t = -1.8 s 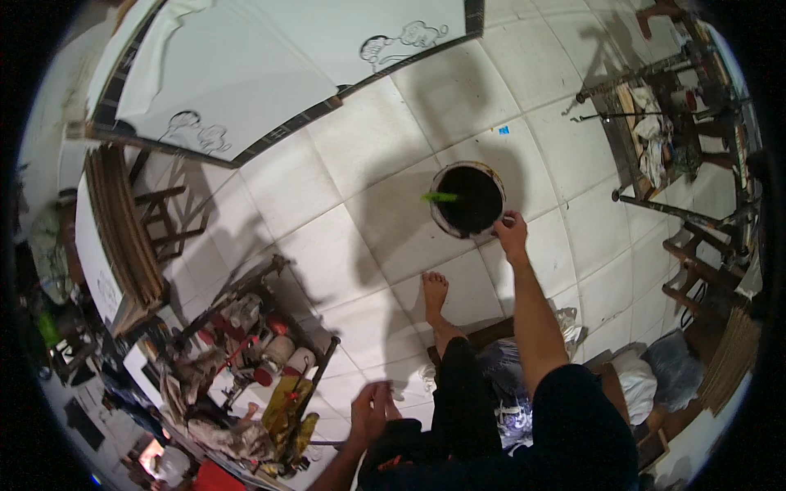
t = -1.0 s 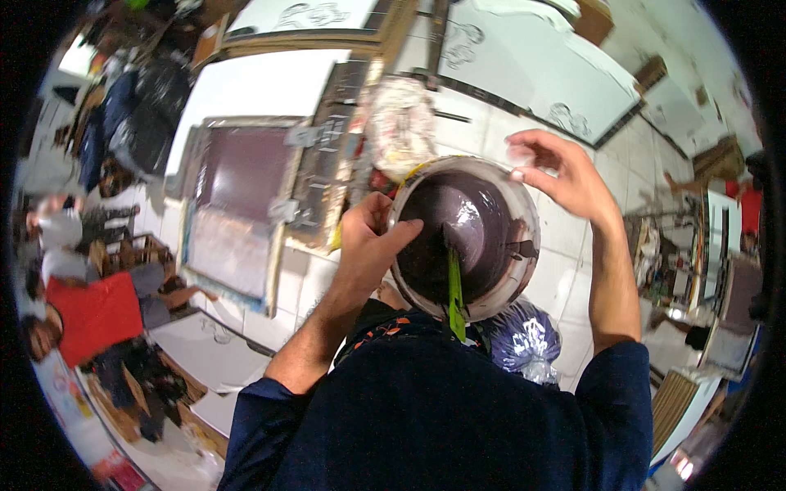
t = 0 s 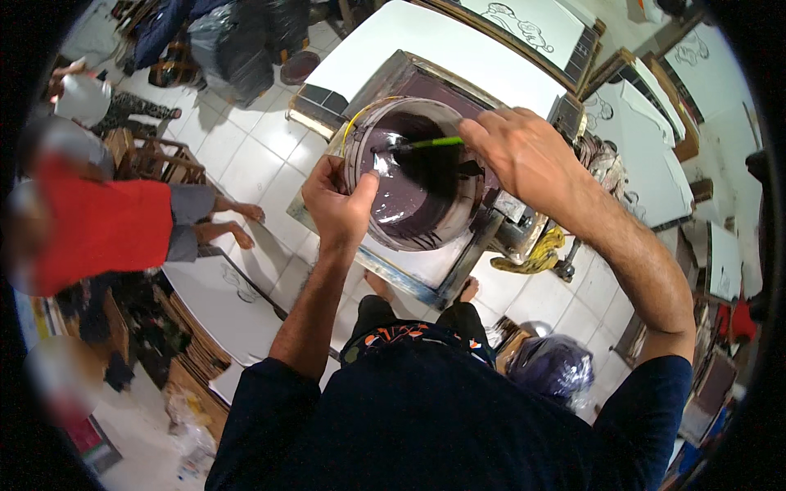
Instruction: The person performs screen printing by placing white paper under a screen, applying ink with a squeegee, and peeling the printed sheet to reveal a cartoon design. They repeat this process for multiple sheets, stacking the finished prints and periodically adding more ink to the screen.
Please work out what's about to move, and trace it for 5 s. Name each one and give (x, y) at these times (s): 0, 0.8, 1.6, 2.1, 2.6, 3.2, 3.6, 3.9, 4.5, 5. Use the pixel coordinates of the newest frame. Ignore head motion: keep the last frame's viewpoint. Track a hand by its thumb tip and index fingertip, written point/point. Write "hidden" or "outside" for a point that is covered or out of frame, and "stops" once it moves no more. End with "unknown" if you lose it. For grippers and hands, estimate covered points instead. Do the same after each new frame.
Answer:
plastic ink bucket: (413, 174) (444, 99) (398, 21) (377, 9) (389, 11) (411, 31) (429, 61) (425, 68) (404, 31) (391, 9)
green-handled spatula: (427, 144) (433, 177) (499, 189) (438, 162) (418, 194) (476, 189) (456, 131) (432, 158) (496, 178) (426, 186)
left hand: (370, 171)/(356, 177) (407, 86)/(387, 89) (363, 0)/(351, 3) outside outside (387, 4)/(375, 7) (404, 29)/(388, 30) (403, 38)/(386, 36) (373, 1)/(369, 2) outside
right hand: (482, 145)/(477, 136) (489, 158)/(481, 184) (525, 172)/(502, 187) (424, 161)/(426, 170) (405, 205)/(407, 212) (469, 190)/(454, 198) (457, 118)/(462, 131) (447, 142)/(435, 157) (501, 173)/(483, 186) (416, 187)/(419, 194)

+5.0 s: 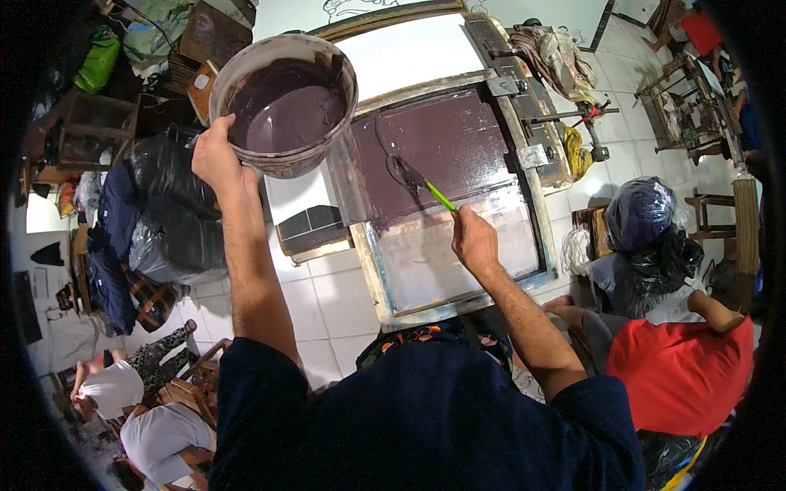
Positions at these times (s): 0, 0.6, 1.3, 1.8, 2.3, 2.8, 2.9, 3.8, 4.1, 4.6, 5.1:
plastic ink bucket: (284, 106) (304, 115) (485, 157) (606, 125) (629, 115) (560, 133) (553, 130) hidden hidden hidden hidden
green-handled spatula: (430, 188) (468, 160) (586, 93) (586, 93) (586, 93) (586, 93) (586, 93) hidden hidden hidden hidden
ink-stained wooden squeegee: (349, 184) (349, 184) (349, 184) (349, 184) (349, 184) (349, 184) (349, 184) (349, 184) (349, 184) (349, 184) (298, 151)
left hand: (227, 115)/(226, 120) (254, 119)/(248, 134) (422, 163)/(416, 170) (567, 89)/(557, 85) (446, 42)/(417, 31) (373, 358)/(367, 380) (379, 377)/(373, 399) (420, 383)/(418, 386) (412, 355)/(413, 354) (383, 379)/(386, 380) (243, 299)/(242, 296)
right hand: (454, 217)/(462, 220) (515, 173)/(513, 189) (543, 40)/(531, 42) (632, 100)/(644, 111) (655, 133)/(658, 135) (569, 146)/(568, 148) (559, 143)/(557, 145) (594, 195)/(592, 200) (612, 188)/(615, 188) (400, 158)/(405, 139) (385, 162)/(398, 146)

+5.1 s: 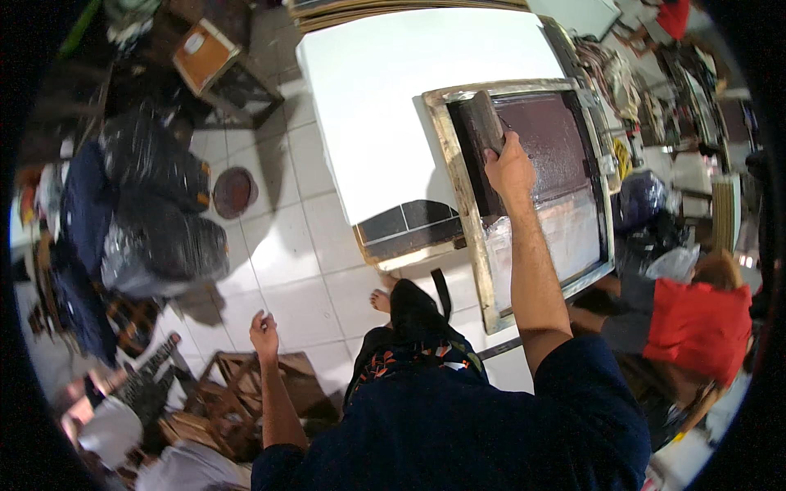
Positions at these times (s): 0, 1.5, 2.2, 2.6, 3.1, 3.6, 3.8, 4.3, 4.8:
ink-stained wooden squeegee: (489, 137) (581, 135) (582, 140) (528, 154) (582, 139) (535, 152) (560, 150) (576, 181) (562, 151)
left hand: (268, 315)/(264, 311) (403, 146)/(438, 98) (399, 142)/(435, 100) stops
right hand: (487, 155)/(502, 140) (571, 148)/(580, 144) (580, 149)/(586, 141) (525, 166)/(534, 153) (574, 149)/(580, 139) (529, 163)/(540, 151) (546, 157)/(559, 153) (560, 188)/(573, 195) (556, 162)/(563, 155)

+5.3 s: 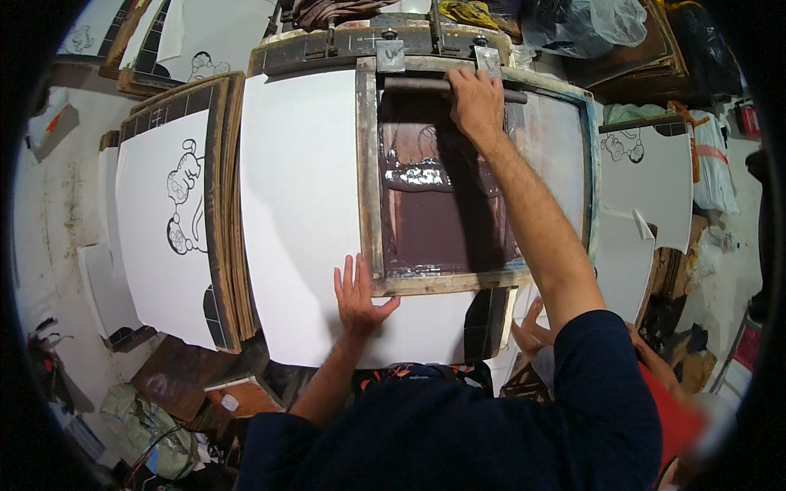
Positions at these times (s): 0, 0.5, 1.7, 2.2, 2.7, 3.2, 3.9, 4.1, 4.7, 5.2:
ink-stained wooden squeegee: (452, 90) (452, 86) (454, 261) (466, 238) (456, 137) (464, 221) (708, 59) hidden hidden hidden
hinged wooden printing screen: (481, 176) (481, 173) (485, 177) (487, 179) (482, 179) (484, 175) (556, 21) (599, 10) (605, 16) outside
white cartoon-printed sheet on board: (167, 215) (167, 215) (167, 215) (167, 215) (167, 215) (167, 215) (167, 215) (167, 215) (171, 215) (182, 229)
left hand: (393, 294)/(361, 259) (395, 294)/(362, 260) (393, 281)/(361, 247) (393, 287)/(356, 249) (391, 294)/(356, 256) (390, 293)/(361, 255) (253, 223)/(205, 184) (226, 285)/(210, 277) (237, 310)/(227, 294) (275, 275)/(277, 244)
right hand: (457, 95)/(451, 81) (452, 96)/(449, 79) (456, 267)/(449, 254) (467, 245)/(465, 226) (462, 143)/(457, 123) (478, 229)/(468, 209) (692, 63)/(725, 77) unknown

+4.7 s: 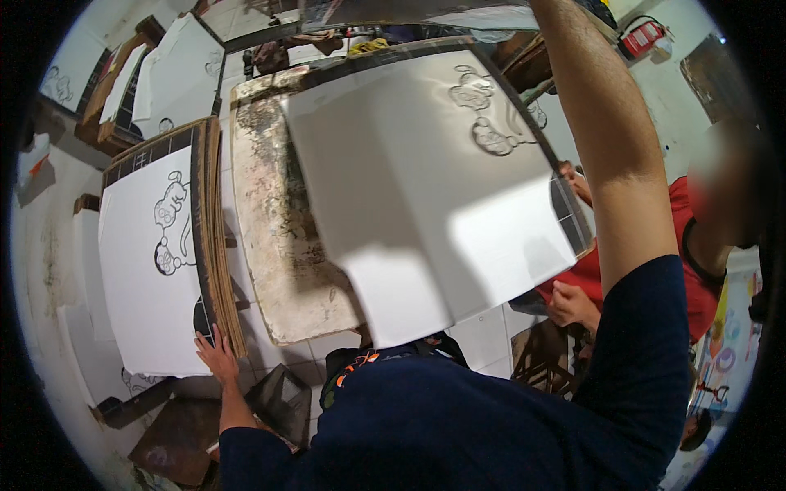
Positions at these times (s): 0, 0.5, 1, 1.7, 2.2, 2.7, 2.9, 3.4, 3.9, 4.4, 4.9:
ink-stained wooden squeegee: hidden hidden hidden hidden hidden (430, 154) (408, 196) (379, 104) (380, 122) (376, 108) (411, 213)
hinged wooden printing screen: (454, 12) (413, 13) (425, 12) (434, 9) (432, 1) (432, 116) (414, 146) (409, 148) stops
white cartoon-printed sheet on board: (154, 255) (168, 253) (310, 247) (342, 214) (340, 205) (317, 222) stops
left hand: (226, 338)/(214, 322) (261, 275)/(260, 242) (244, 334)/(224, 346) (274, 304)/(252, 311) (270, 293)/(244, 304) (320, 189)/(348, 177) (330, 233)/(349, 243) (375, 259)/(333, 231) (373, 263)/(335, 236) (371, 261)/(334, 232) (370, 257)/(334, 226)
right hand: outside outside outside outside outside (415, 164)/(432, 137) (399, 206)/(406, 187) (381, 109)/(376, 98) (385, 129)/(377, 112) (381, 118)/(374, 101) (418, 231)/(409, 209)

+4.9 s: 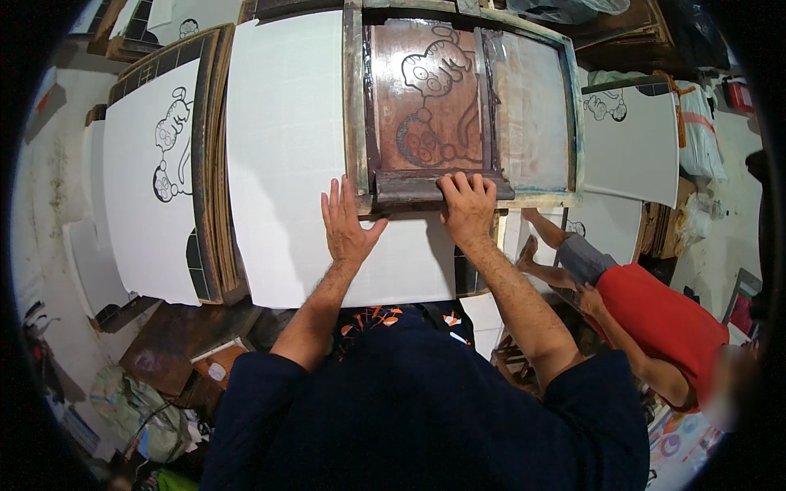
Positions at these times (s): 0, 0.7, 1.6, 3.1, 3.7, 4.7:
ink-stained wooden squeegee: (442, 188) (445, 175) (450, 161) hidden hidden hidden
hinged wooden printing screen: (464, 108) (465, 110) (467, 104) outside outside outside
white cartoon-printed sheet on board: (155, 174) (155, 174) (155, 174) (251, 160) (312, 162) (365, 145)
left hand: (382, 219)/(347, 180) (378, 217)/(342, 180) (380, 219)/(340, 179) (359, 213)/(351, 186) (229, 266)/(230, 275) (271, 235)/(242, 235)
right hand: (445, 210)/(442, 184) (454, 183)/(446, 160) (457, 174)/(453, 147) unknown

